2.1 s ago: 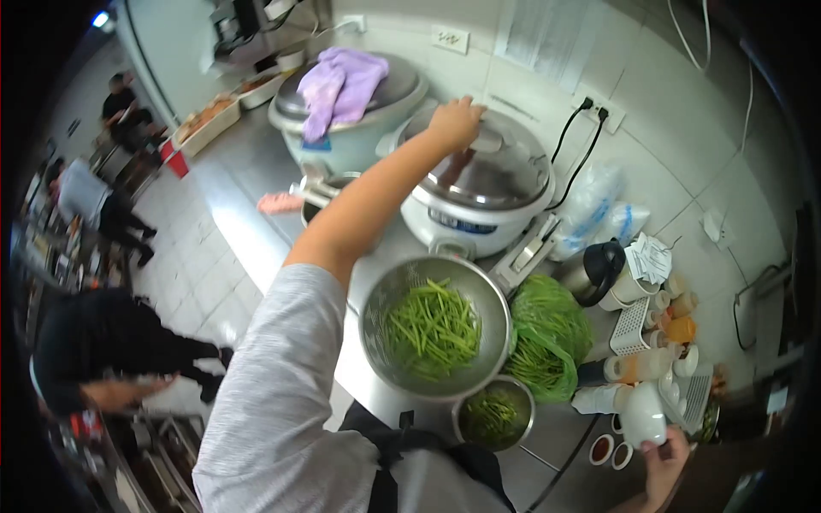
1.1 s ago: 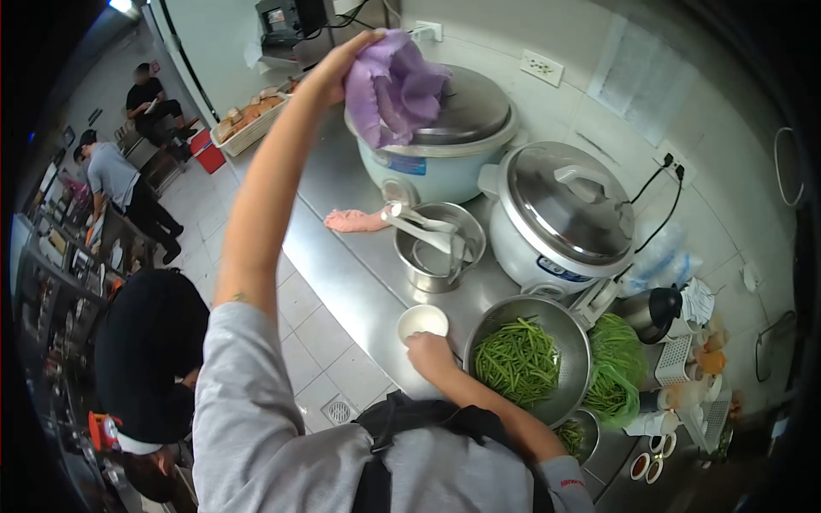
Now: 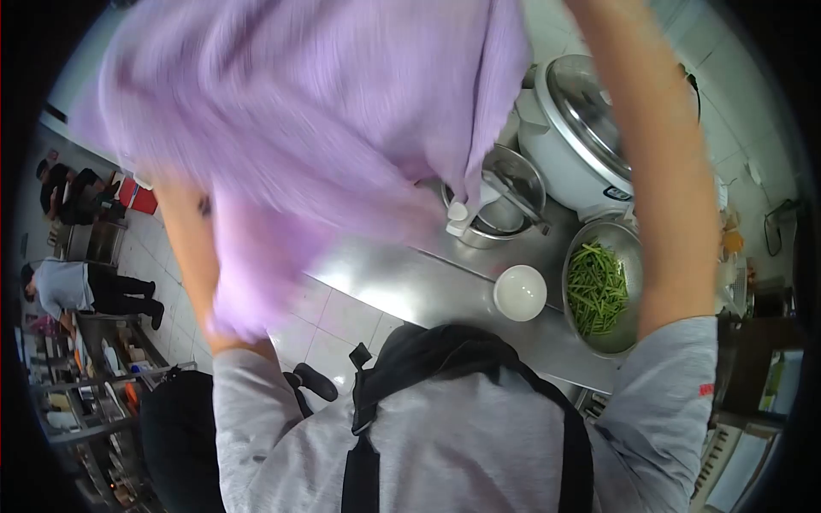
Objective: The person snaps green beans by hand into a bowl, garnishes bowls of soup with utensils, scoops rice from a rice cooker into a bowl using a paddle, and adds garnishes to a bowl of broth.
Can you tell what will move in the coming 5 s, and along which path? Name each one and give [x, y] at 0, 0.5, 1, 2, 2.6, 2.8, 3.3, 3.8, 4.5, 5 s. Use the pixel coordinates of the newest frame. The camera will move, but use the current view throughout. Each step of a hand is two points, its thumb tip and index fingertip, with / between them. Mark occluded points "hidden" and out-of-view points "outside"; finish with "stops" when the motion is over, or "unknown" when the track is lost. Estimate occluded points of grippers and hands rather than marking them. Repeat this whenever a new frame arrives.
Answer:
small white rice bowl: [520, 292] [520, 292] [520, 292] [520, 292] [520, 292] [520, 292] [523, 302] [573, 256] [584, 42] [582, 40]
purple towel: [396, 88] [344, 60] [402, 19] [425, 52] [415, 96] stops
steel rice cooker lid: [590, 109] [590, 109] [590, 109] [584, 21] [429, 18] stops
white plastic rice paddle: [494, 192] [494, 192] [494, 192] [494, 192] [494, 192] [463, 196] [498, 170] [627, 122] [603, 99] [577, 100]

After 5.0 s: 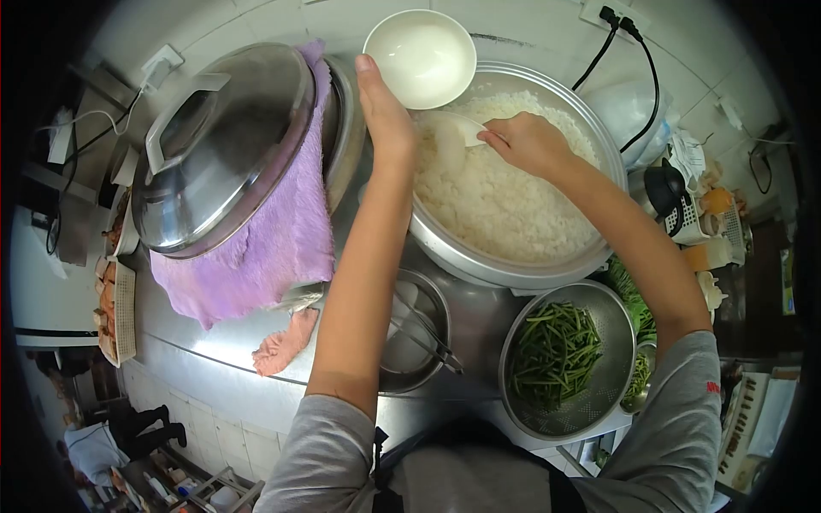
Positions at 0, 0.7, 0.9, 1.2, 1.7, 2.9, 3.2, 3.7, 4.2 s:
small white rice bowl: [419, 59] [430, 63] [418, 73] [415, 68] [419, 66] [495, 112] [520, 138] [475, 105] [445, 99]
white plastic rice paddle: [467, 132] [481, 205] [525, 168] [478, 201] [479, 212] [543, 153] [579, 104] [595, 113] [570, 133]
left hand: [357, 60]/[389, 52] [365, 59]/[409, 49] [361, 76]/[417, 59] [365, 73]/[423, 54] [374, 63]/[415, 54] [451, 90]/[482, 91] [453, 95]/[497, 102] [419, 78]/[467, 82] [394, 87]/[438, 79]
right hand: [485, 136]/[491, 137] [539, 204]/[501, 194] [561, 190]/[550, 172] [503, 220]/[506, 222] [496, 223]/[505, 234] [579, 233]/[582, 170] [606, 157]/[592, 129] [626, 134]/[615, 115] [594, 144]/[600, 144]

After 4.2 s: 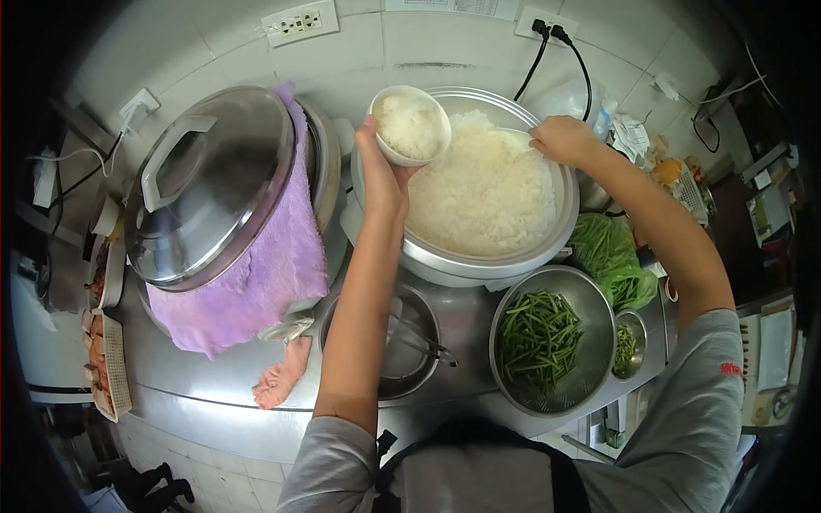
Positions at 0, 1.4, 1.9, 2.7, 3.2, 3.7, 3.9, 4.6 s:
small white rice bowl: [409, 126] [399, 124] [400, 126] [421, 131] [430, 138] [439, 145] [437, 149] [436, 141]
white plastic rice paddle: [516, 139] [458, 216] [515, 215] [440, 131] [527, 110] [510, 117] [468, 141] [472, 174]
left hand: [365, 120]/[399, 109] [369, 117]/[373, 110] [378, 113]/[370, 107] [389, 114]/[410, 113] [390, 117]/[425, 118] [397, 116]/[431, 120] [396, 116]/[431, 122] [402, 117]/[441, 126]
right hand: [538, 144]/[543, 143] [488, 230]/[491, 220] [528, 209]/[533, 225] [484, 195]/[470, 141] [541, 165]/[539, 125] [544, 180]/[528, 135] [531, 191]/[511, 149] [541, 195]/[506, 181]

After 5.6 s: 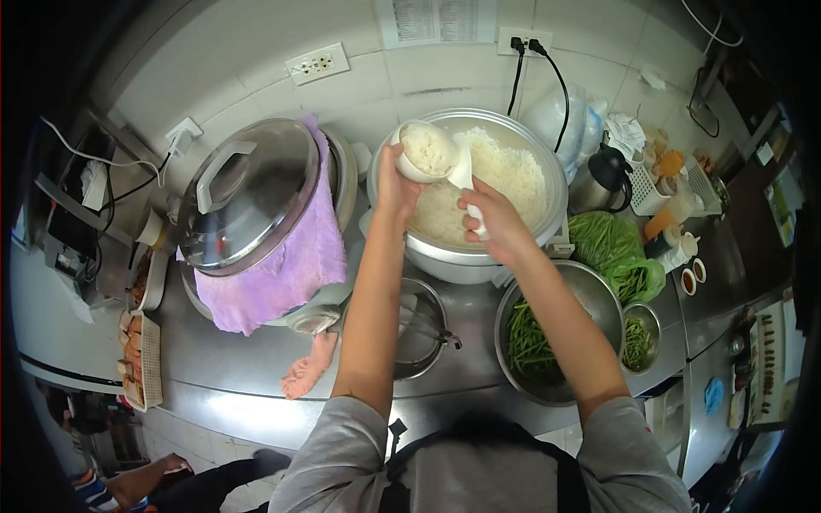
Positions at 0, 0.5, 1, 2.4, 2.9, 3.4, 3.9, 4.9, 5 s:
small white rice bowl: [425, 151] [417, 152] [408, 236] [264, 406] [274, 390] [395, 396] [656, 378] [727, 307] [727, 307]
steel rice cooker lid: [250, 196] [250, 196] [250, 196] [340, 142] [462, 172] [472, 168] stops
white plastic rice paddle: [464, 180] [443, 157] [415, 279] [416, 330] [416, 330] hidden hidden hidden hidden
left hand: [397, 145]/[413, 133] [385, 154]/[415, 136] [313, 270]/[377, 233] [212, 408]/[244, 389] [218, 387]/[260, 369] [360, 398]/[406, 379] [689, 358]/[688, 371] [708, 337]/[708, 342] [716, 336]/[714, 340]
right hand: [464, 193]/[463, 176] [460, 207]/[461, 162] [514, 345]/[469, 293] [343, 88]/[323, 72] [477, 145]/[460, 126] [469, 467]/[453, 376] [695, 416]/[728, 360] [772, 365]/[777, 365] [772, 364]/[775, 363]

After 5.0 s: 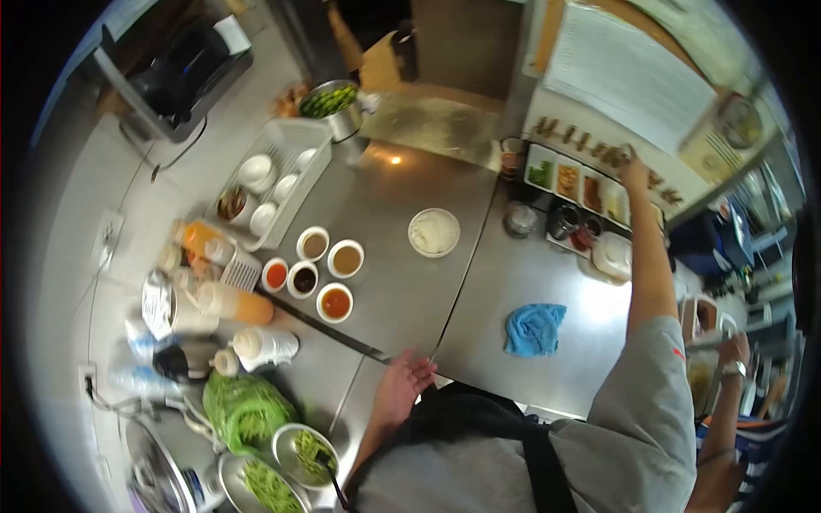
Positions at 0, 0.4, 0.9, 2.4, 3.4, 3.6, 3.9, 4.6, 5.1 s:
small white rice bowl: [434, 232] [434, 232] [425, 207] [405, 177] stops
left hand: [395, 360]/[413, 348] [453, 307]/[456, 299] [423, 226]/[428, 217] outside [400, 449]/[396, 444] [435, 510]/[426, 503] outside outside/[375, 505] [352, 489]/[352, 479]
right hand: [620, 156]/[626, 145] [624, 156]/[626, 151] [567, 268]/[561, 265] [529, 470]/[513, 474] [364, 477]/[356, 474] [390, 491]/[381, 489] [377, 507]/[370, 506] [392, 293]/[391, 283] [427, 210]/[425, 218]

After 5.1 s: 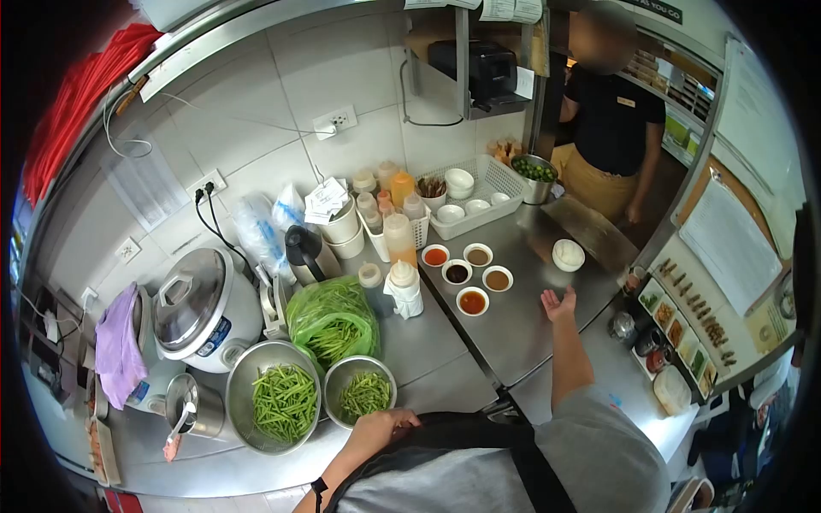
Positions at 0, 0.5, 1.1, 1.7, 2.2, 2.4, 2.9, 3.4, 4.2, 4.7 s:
green bean: hidden hidden hidden [355, 360] [354, 398] [350, 390] [353, 391] [350, 383] [339, 385] [281, 374]
left hand: [404, 430]/[413, 421] [423, 417]/[423, 408] [327, 338]/[327, 336] [354, 365]/[356, 354] [351, 404]/[351, 390] [350, 395]/[348, 380] [353, 402]/[351, 391] [345, 390]/[342, 385] [326, 393]/[329, 391] [286, 365]/[274, 358]
right hand: [571, 280]/[562, 289] [581, 261]/[575, 267] [411, 361]/[402, 358] [358, 363]/[366, 362] [357, 403]/[362, 403] [351, 391]/[355, 401] [360, 392]/[364, 390] [357, 367]/[358, 369] [353, 371]/[353, 384] [351, 377]/[345, 375]

